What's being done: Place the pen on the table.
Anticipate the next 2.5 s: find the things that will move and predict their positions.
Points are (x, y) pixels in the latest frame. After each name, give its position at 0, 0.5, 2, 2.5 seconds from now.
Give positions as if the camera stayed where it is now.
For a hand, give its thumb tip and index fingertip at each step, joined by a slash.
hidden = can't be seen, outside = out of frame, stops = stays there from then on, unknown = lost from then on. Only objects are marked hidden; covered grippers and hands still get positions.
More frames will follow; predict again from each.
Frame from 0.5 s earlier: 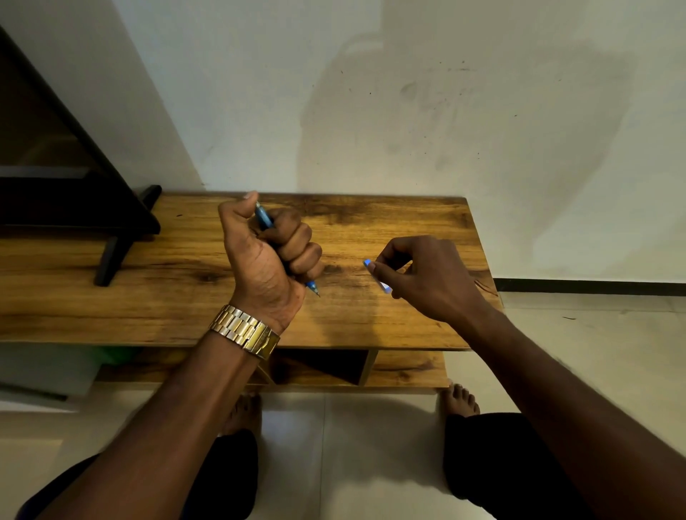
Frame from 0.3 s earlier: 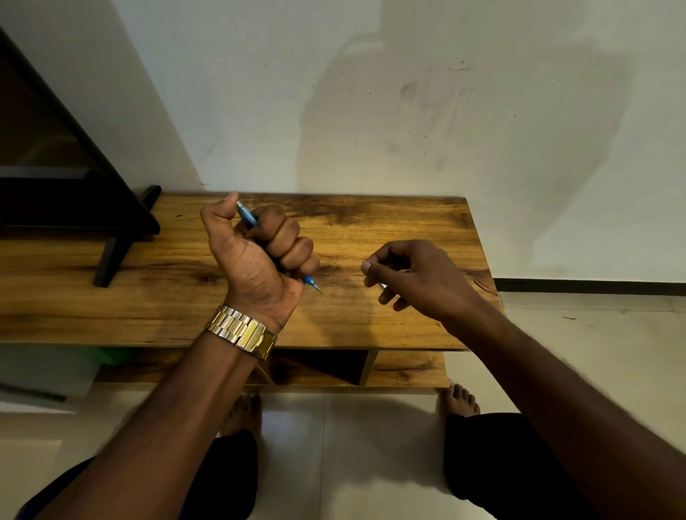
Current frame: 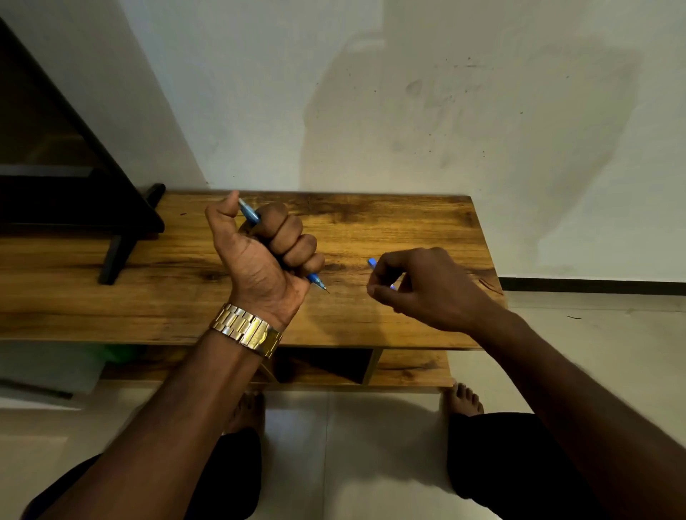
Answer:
blue pen: (282, 244) (283, 248) (293, 249) (323, 279)
left hand: (237, 193)/(259, 242) (239, 204)/(256, 246) (245, 204)/(273, 240) (331, 257)/(323, 260)
right hand: (369, 287)/(374, 289) (349, 288)/(373, 298) (370, 271)/(389, 284) (398, 268)/(408, 274)

